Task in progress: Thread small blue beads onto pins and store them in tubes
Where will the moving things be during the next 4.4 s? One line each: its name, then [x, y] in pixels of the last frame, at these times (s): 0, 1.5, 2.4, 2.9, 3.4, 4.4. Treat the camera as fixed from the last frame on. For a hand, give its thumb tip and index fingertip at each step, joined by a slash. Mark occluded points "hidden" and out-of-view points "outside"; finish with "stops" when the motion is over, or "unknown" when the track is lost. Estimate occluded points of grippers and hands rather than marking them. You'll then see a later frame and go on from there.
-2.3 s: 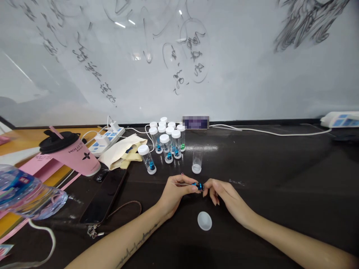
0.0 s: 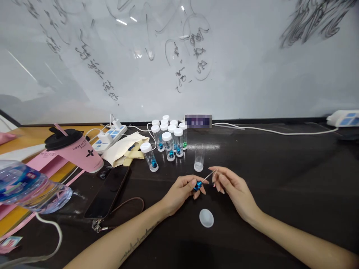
blue bead on metal pin: [199, 185] [203, 193] [208, 156] [208, 155] [204, 157] [201, 160]
clear uncapped plastic tube: [199, 159] [199, 159] [205, 157] [206, 156] [205, 155] [203, 158]
left hand: [199, 180]/[209, 183] [203, 175]/[196, 158] [205, 166]/[201, 156] [205, 167]/[200, 158] [204, 165]/[201, 157] [202, 165]/[197, 157]
right hand: [218, 174]/[210, 170] [220, 178]/[214, 186] [222, 143]/[214, 147] [225, 140]/[220, 147] [220, 144]/[212, 143] [219, 153]/[223, 166]

